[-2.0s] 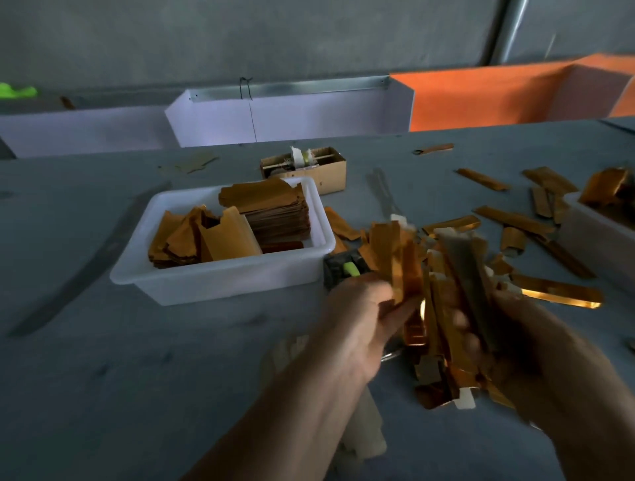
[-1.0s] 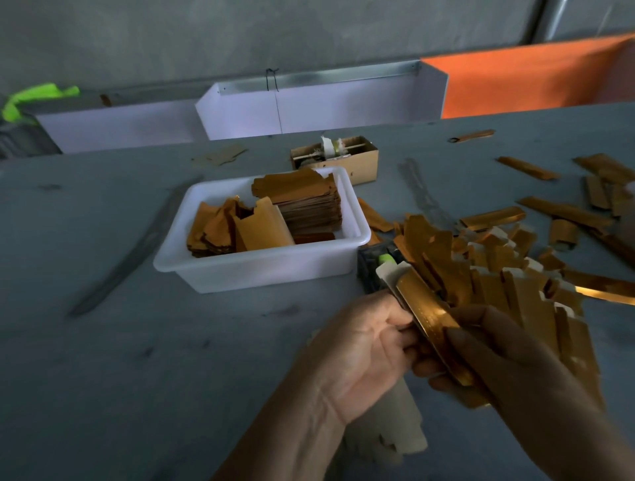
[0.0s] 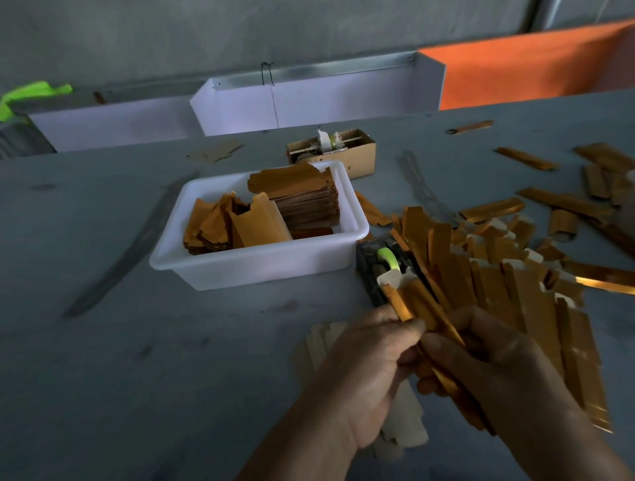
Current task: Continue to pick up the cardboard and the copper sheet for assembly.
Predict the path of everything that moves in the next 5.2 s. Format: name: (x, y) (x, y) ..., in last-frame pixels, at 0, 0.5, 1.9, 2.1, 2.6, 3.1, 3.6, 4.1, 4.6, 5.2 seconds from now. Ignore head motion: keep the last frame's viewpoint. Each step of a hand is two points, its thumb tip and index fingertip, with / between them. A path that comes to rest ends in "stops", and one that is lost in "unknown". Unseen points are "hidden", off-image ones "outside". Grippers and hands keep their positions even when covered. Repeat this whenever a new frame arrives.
folded copper-foil card sleeve: (435, 342) (429, 355) (497, 271) (488, 278) hidden hidden hidden hidden hidden hidden
copper-foil cardboard box blank: hidden hidden (378, 389) (378, 389) (367, 381) (373, 329) (378, 346) (378, 357) (379, 356) (385, 354)
left hand: (427, 324)/(441, 329) (413, 330)/(429, 336) (347, 296)/(360, 319) (363, 355)/(344, 323) (324, 338)/(313, 323) (323, 312)/(324, 317) (341, 311)/(343, 316) (346, 313)/(351, 316) (373, 351)/(388, 335) (388, 353)/(391, 332)
right hand: (425, 342)/(421, 339) (423, 342)/(406, 352) (506, 302)/(496, 308) (554, 292)/(573, 296) (527, 314)/(498, 289) (389, 366)/(389, 327) (380, 367)/(400, 326) (401, 379)/(398, 341) (410, 377)/(415, 386) (420, 376)/(420, 380)

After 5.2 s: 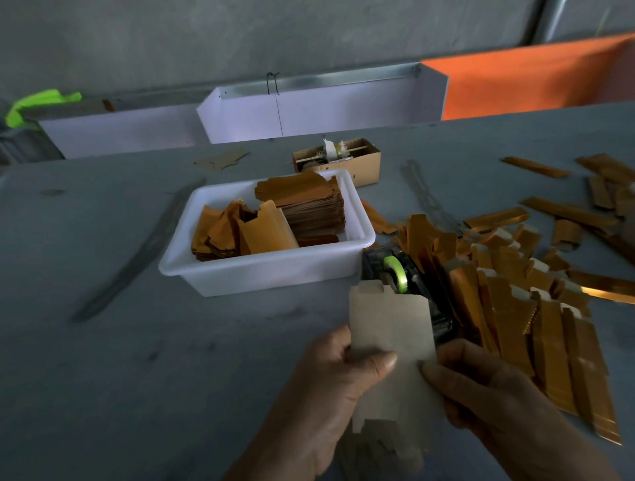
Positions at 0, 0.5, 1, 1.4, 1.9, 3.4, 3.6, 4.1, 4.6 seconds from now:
copper-foil cardboard box blank: (394, 362) (398, 357) (390, 358) (393, 361) (384, 340) (428, 376) (414, 402) (392, 328) (409, 319)
left hand: (396, 361)/(399, 340) (396, 359)/(402, 338) (400, 362)/(396, 339) (397, 361)/(397, 340) (403, 360)/(400, 335) (413, 420)/(424, 410) (405, 395)/(395, 390) (380, 325)/(387, 337) (399, 316)/(407, 328)
right hand: (428, 384)/(428, 388) (434, 383)/(429, 384) (426, 386)/(419, 385) (425, 382)/(421, 384) (389, 382)/(409, 362) (408, 361)/(406, 360) (414, 352)/(405, 355) (428, 302)/(428, 307) (409, 308)/(417, 314)

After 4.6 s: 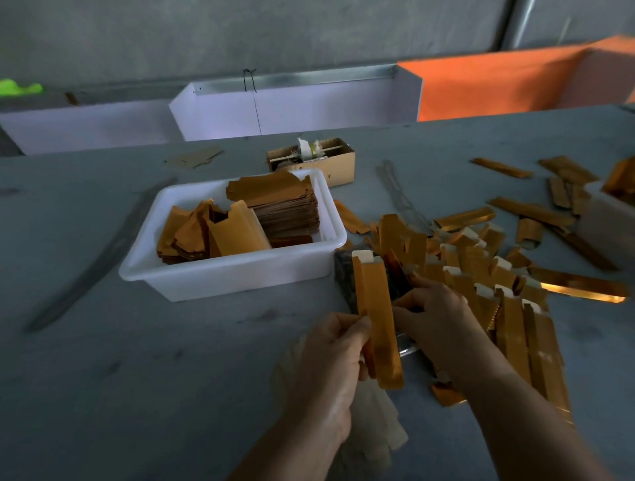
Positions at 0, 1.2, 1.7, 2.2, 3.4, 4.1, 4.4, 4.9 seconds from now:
copper-foil cardboard box blank: (376, 320) (397, 326) (400, 337) (402, 342) (402, 321) (498, 282) (506, 283) (506, 283)
left hand: (368, 317)/(376, 329) (388, 315)/(394, 328) (402, 329)/(405, 329) (399, 327)/(412, 341) (382, 323)/(391, 346) (364, 391)/(343, 340) (350, 383)/(332, 329) (327, 343)/(323, 338)
right hand: (379, 308)/(386, 315) (434, 333)/(431, 322) (409, 334)/(393, 320) (398, 330)/(413, 313) (387, 339)/(390, 339) (473, 284)/(481, 263) (435, 322)/(429, 300) (406, 348)/(395, 329)

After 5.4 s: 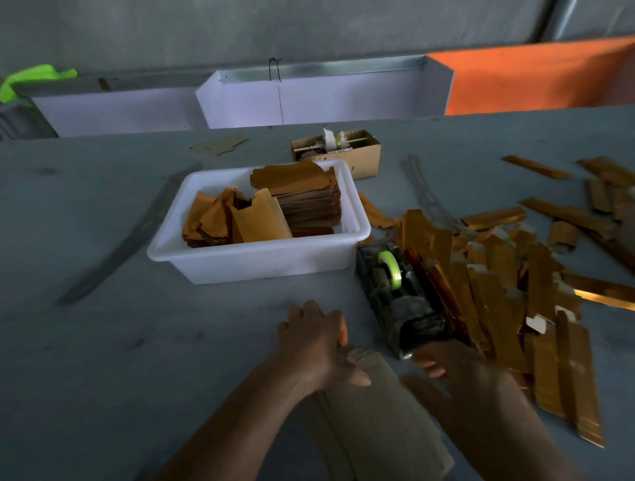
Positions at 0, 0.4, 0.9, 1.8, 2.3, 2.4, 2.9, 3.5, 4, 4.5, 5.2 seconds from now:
copper-foil cardboard box blank: (385, 417) (365, 409) (348, 391) (368, 322) (370, 314) (368, 313) (393, 352) (402, 343) (389, 388) (373, 332) (409, 325)
left hand: (368, 376)/(343, 339) (356, 346)/(345, 338) (346, 339)/(343, 295) (377, 332)/(364, 300) (377, 322)/(374, 312) (377, 327)/(384, 327) (393, 335)/(403, 349) (374, 361)/(378, 329) (376, 376)/(375, 368) (358, 324)/(366, 334) (393, 318)/(403, 322)
right hand: (394, 369)/(398, 341) (356, 401)/(377, 340) (345, 383)/(372, 359) (383, 344)/(371, 337) (377, 346)/(392, 335) (384, 346)/(385, 336) (405, 337)/(399, 324) (392, 333)/(382, 326) (396, 342)/(376, 345) (442, 300)/(436, 305) (411, 290)/(411, 296)

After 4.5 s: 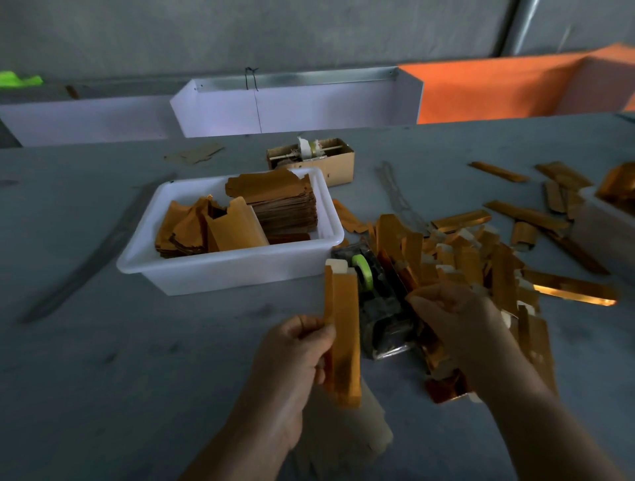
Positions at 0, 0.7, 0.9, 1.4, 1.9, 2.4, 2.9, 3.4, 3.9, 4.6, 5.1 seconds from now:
copper-foil cardboard box blank: (343, 332) (378, 324) (373, 325) (387, 322) (390, 319) (390, 331) (396, 333) (403, 313) (378, 304) (514, 272) (487, 262)
copper-foil cardboard box blank: hidden hidden hidden hidden hidden hidden hidden hidden hidden (335, 405) (326, 386)
left hand: (332, 327)/(340, 336) (366, 319)/(375, 322) (361, 319)/(372, 323) (378, 311)/(383, 318) (383, 308)/(388, 315) (390, 327)/(393, 326) (406, 332)/(404, 333) (389, 322)/(399, 333) (365, 305)/(373, 313) (316, 349)/(306, 340) (314, 371)/(276, 304)
right hand: (411, 299)/(405, 304) (383, 291)/(383, 297) (390, 309)/(393, 320) (395, 328)/(397, 332) (428, 309)/(426, 313) (392, 326)/(389, 294) (396, 327)/(411, 309) (397, 317)/(413, 294) (421, 327)/(417, 316) (491, 277)/(486, 264) (350, 369)/(345, 358)

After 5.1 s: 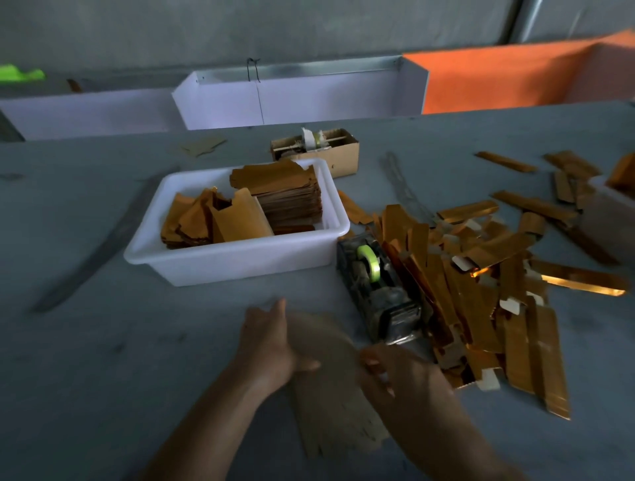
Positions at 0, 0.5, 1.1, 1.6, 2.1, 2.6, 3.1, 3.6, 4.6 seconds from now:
copper-foil cardboard box blank: (332, 375) (334, 343) (346, 334) (352, 325) (373, 372) (375, 366) (388, 361) (363, 354) (381, 311)
left hand: (320, 360)/(282, 295) (303, 313)/(308, 305) (348, 326)/(343, 310) (358, 325)/(366, 336) (371, 351)/(374, 350) (362, 340)/(364, 341) (385, 403)/(379, 385) (349, 349)/(352, 352) (375, 309)/(383, 318)
right hand: (356, 358)/(352, 347) (354, 356)/(365, 329) (362, 346)/(362, 345) (362, 335)/(362, 336) (365, 337)/(355, 331) (367, 337)/(360, 330) (362, 339)/(363, 348) (417, 288)/(403, 299) (400, 280)/(399, 290)

